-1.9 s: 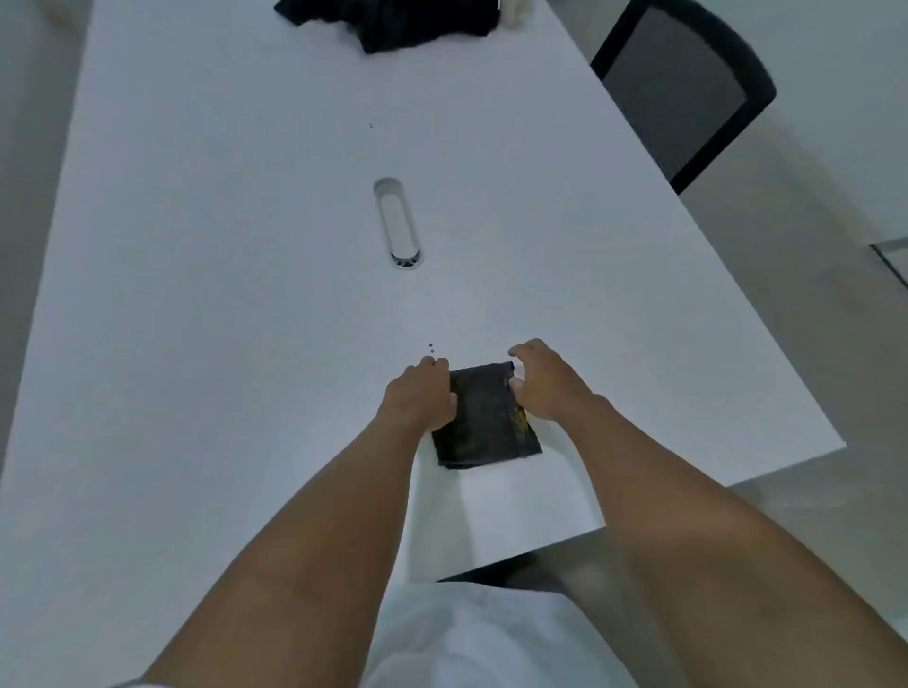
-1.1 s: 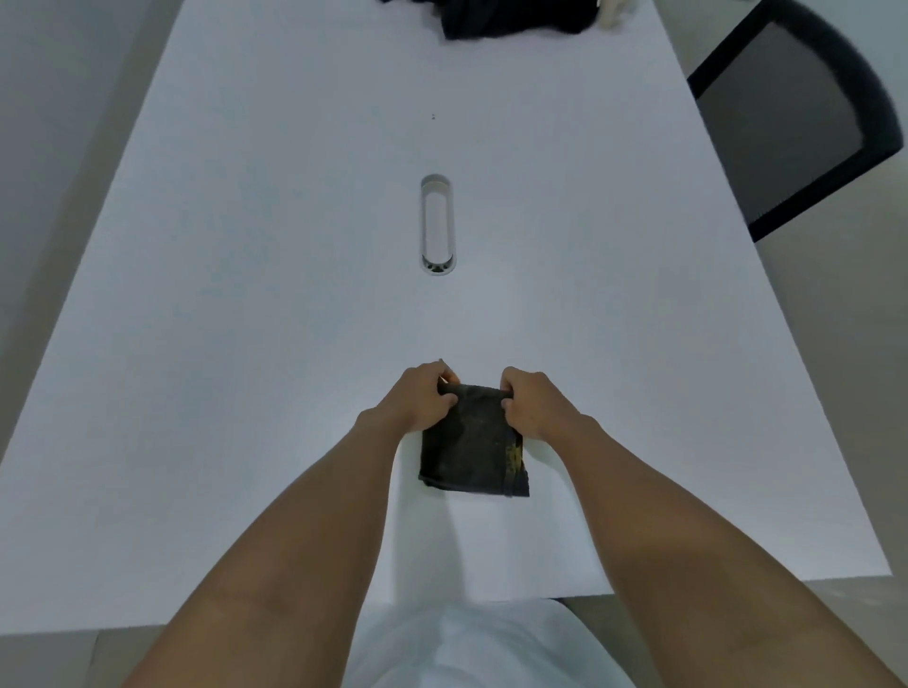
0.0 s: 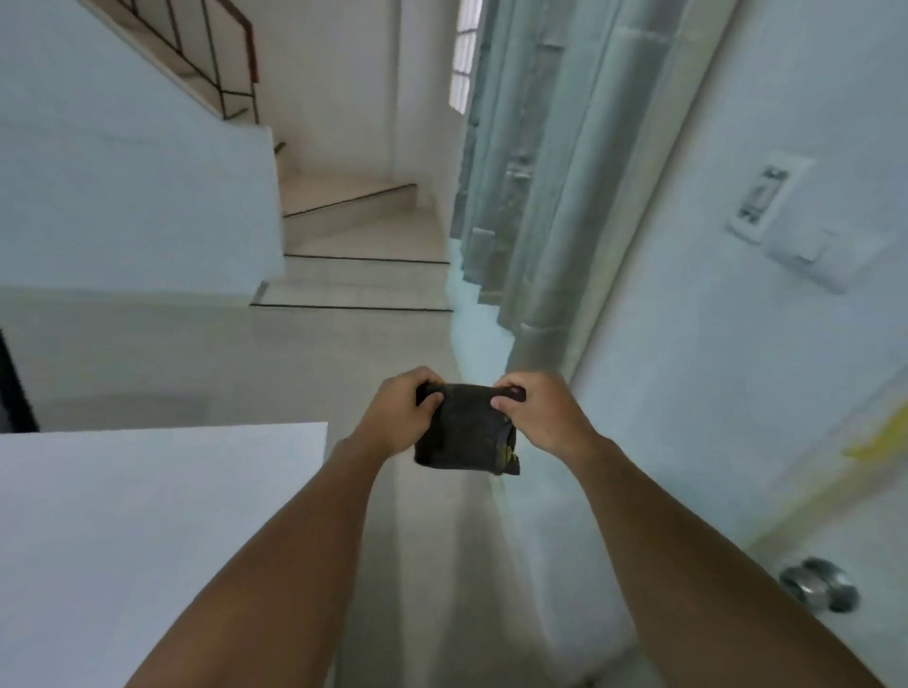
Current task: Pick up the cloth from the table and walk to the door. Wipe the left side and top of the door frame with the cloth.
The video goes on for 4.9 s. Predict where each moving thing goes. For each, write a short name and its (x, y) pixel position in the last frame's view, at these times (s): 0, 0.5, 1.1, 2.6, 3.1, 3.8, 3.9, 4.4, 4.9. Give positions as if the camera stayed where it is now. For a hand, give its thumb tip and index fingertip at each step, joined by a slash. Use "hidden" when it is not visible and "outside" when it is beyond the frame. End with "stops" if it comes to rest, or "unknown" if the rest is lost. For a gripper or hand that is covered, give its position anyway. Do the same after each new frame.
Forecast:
dark folded cloth: (467, 427) (829, 480) (824, 514) (741, 534) (790, 479) (848, 432) (865, 419) (860, 427) (754, 514)
left hand: (435, 394)/(441, 397) (803, 415)/(818, 423) (824, 444)/(815, 436) (772, 560)/(757, 511) (828, 496)/(805, 453) (898, 461)/(877, 407) outside/(901, 390) outside/(894, 397) (786, 541)/(779, 495)
right hand: (497, 400)/(493, 405) outside (900, 506)/(895, 508) outside outside outside outside outside outside

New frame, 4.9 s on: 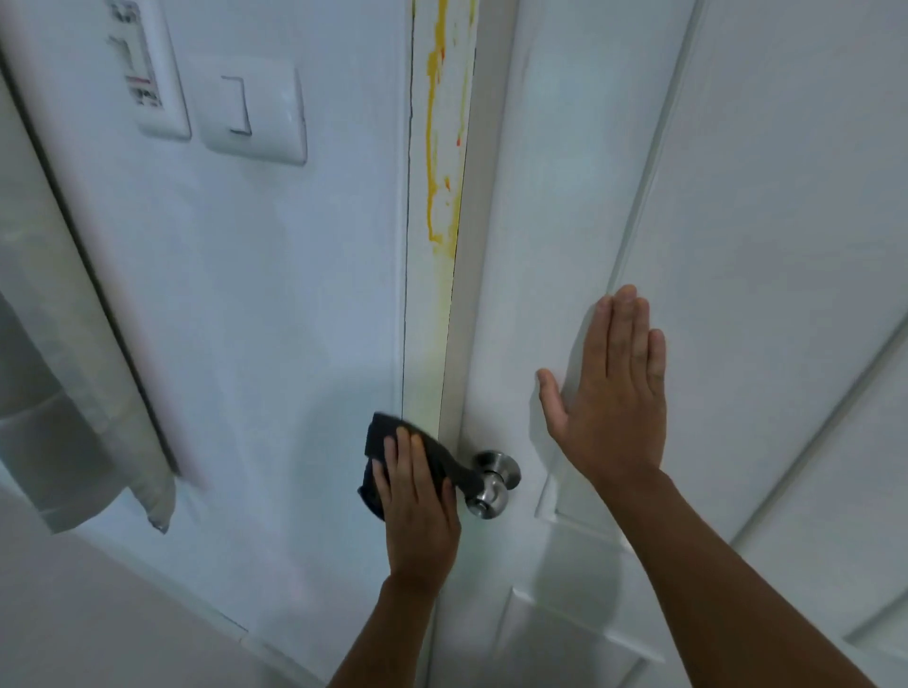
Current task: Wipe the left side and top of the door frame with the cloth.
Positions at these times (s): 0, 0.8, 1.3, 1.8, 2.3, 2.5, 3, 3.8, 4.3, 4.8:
dark folded cloth: (407, 462) (412, 360) (412, 383) (426, 86) outside (429, 67) outside outside outside outside
left hand: (441, 472)/(408, 432) (456, 362)/(410, 321) (450, 389)/(409, 350) (481, 102)/(419, 6) outside (479, 93)/outside outside outside outside outside
right hand: (551, 365)/(617, 299) (554, 363)/(621, 302) (555, 360)/(620, 297) (561, 360)/(625, 285) (608, 174)/(716, 45) (606, 177)/(712, 56) (609, 177)/(711, 68) (612, 180)/(699, 78) (615, 159)/(708, 39) outside

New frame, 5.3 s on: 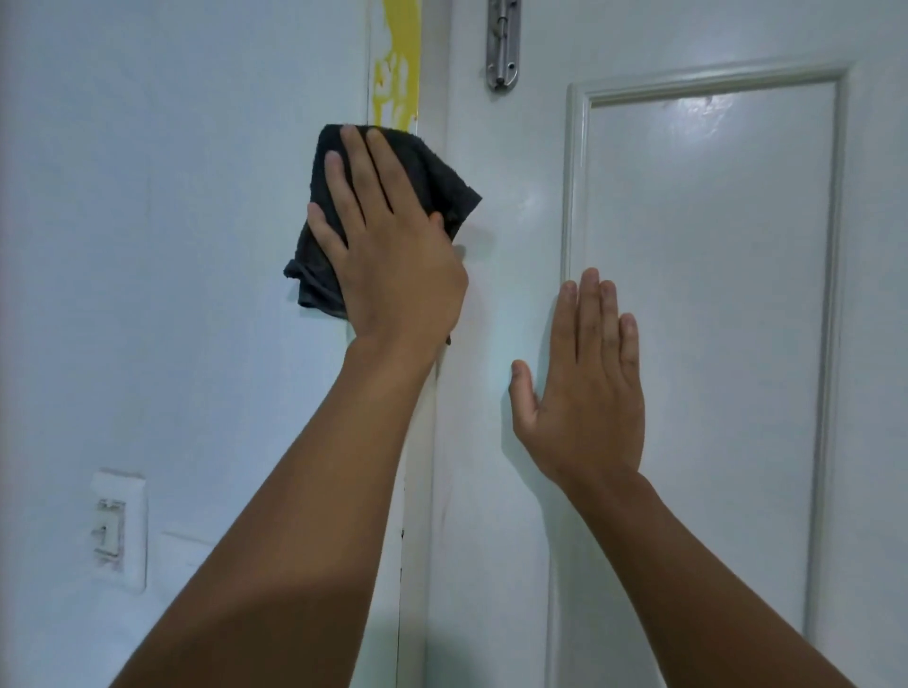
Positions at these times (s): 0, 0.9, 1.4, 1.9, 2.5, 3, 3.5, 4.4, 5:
dark folded cloth: (377, 216) (391, 233) (387, 219) (385, 175) (385, 147) (392, 5) outside outside outside
left hand: (428, 214)/(363, 141) (431, 254)/(391, 164) (429, 246)/(388, 160) (419, 202)/(382, 108) (422, 173)/(378, 75) (441, 43)/outside (437, 47)/outside outside outside
right hand: (530, 359)/(585, 286) (532, 361)/(585, 288) (531, 360)/(586, 289) (523, 303)/(573, 226) (521, 308)/(571, 235) (518, 283)/(569, 202) (519, 285)/(569, 207) (523, 178)/(572, 101) (524, 184)/(571, 106)

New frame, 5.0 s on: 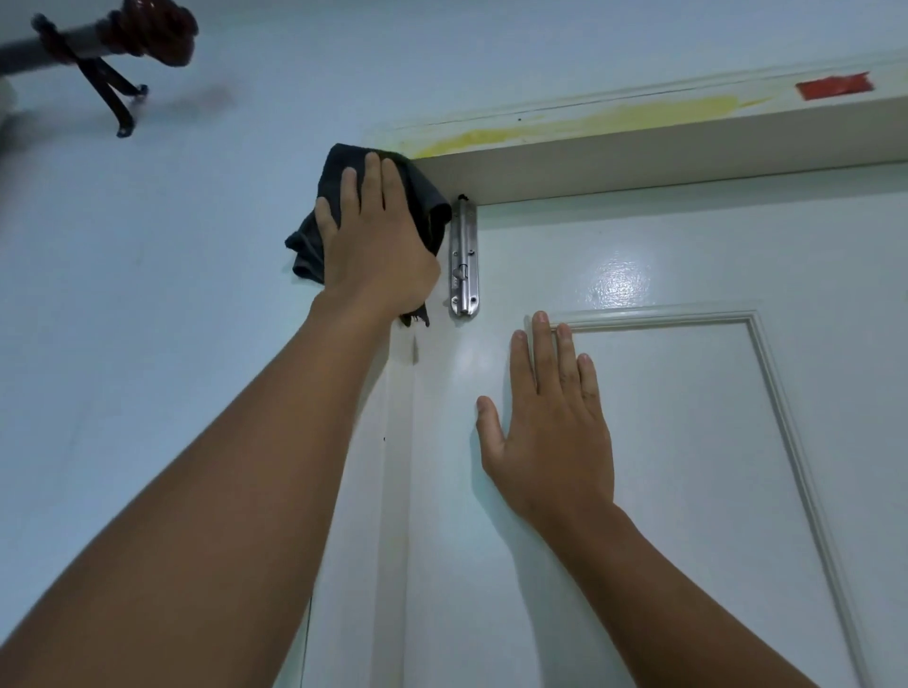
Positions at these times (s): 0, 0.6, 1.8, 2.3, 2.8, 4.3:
dark folded cloth: (369, 223) (373, 214) (380, 206) (505, 182) (460, 189) (470, 180)
left hand: (407, 243)/(375, 154) (411, 224)/(384, 142) (423, 203)/(393, 131) (544, 165)/(517, 107) (499, 150)/(446, 109) (512, 151)/(463, 110)
right hand: (493, 401)/(530, 332) (494, 412)/(529, 343) (507, 425)/(541, 344) (572, 414)/(596, 340) (573, 413)/(598, 338) (722, 425)/(745, 343)

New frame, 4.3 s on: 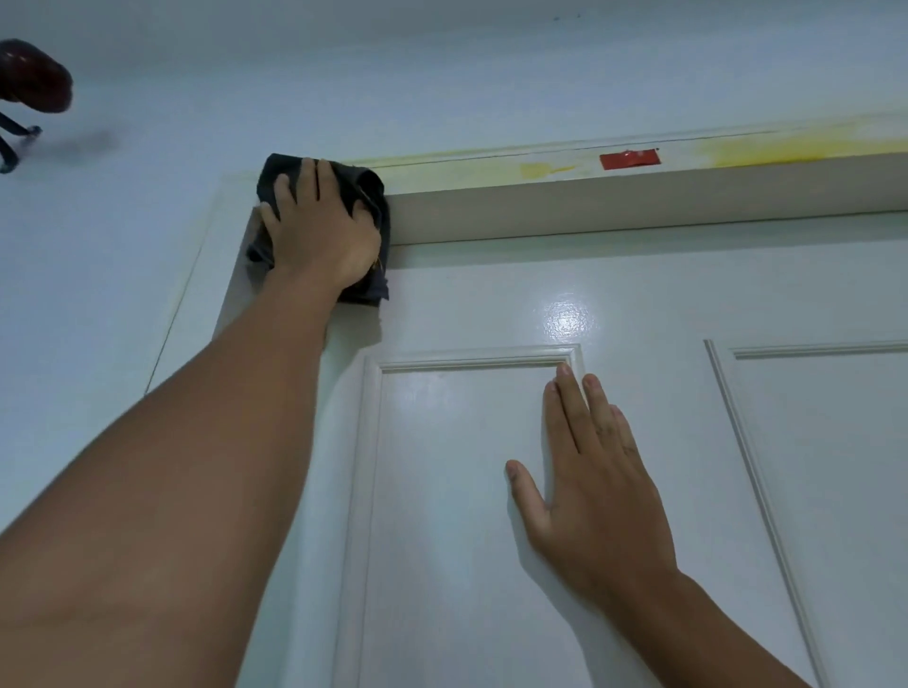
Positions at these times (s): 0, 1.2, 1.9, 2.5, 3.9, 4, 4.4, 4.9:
dark folded cloth: (322, 227) (609, 207) (601, 202) (517, 212) (870, 183) (874, 184) (776, 187) (848, 184)
left hand: (355, 203)/(315, 165) (651, 178)/(606, 134) (646, 173)/(604, 130) (557, 191)/(522, 140) outside/(900, 104) outside (840, 167)/(796, 117) outside/(885, 102)
right hand: (519, 465)/(554, 386) (669, 457)/(668, 367) (740, 423)/(750, 340) (773, 424)/(773, 353) outside outside outside outside

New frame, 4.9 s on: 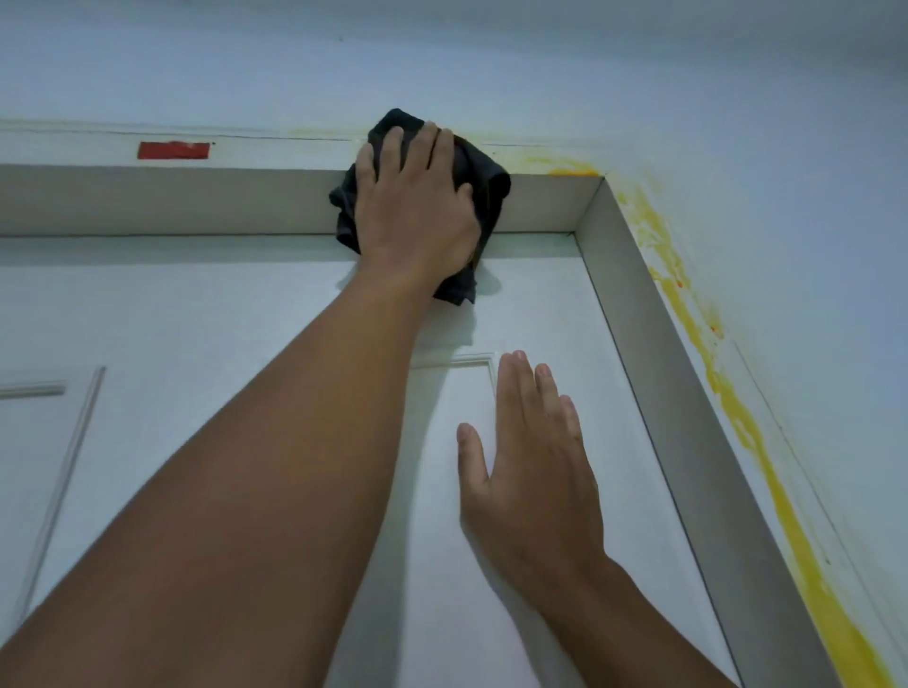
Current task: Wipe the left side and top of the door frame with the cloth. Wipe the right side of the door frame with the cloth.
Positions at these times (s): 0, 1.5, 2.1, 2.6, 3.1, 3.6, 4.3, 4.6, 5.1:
dark folded cloth: (420, 201) (361, 215) (350, 221) (388, 260) (429, 312) (467, 285) (530, 213) (526, 200) (472, 197)
left hand: (461, 184)/(436, 125) (400, 187)/(368, 131) (396, 201)/(364, 133) (343, 199)/(357, 165) (382, 246)/(355, 196) (425, 227)/(428, 230) (457, 153)/(456, 143) (441, 267)/(431, 245) (524, 350)/(481, 294)
right hand: (471, 428)/(513, 349) (476, 419)/(511, 349) (400, 192)/(427, 187) (426, 212)/(432, 220) (464, 243)/(472, 242) (493, 256)/(518, 215) (476, 241)/(505, 159) (471, 220)/(498, 147) (419, 222)/(447, 144)

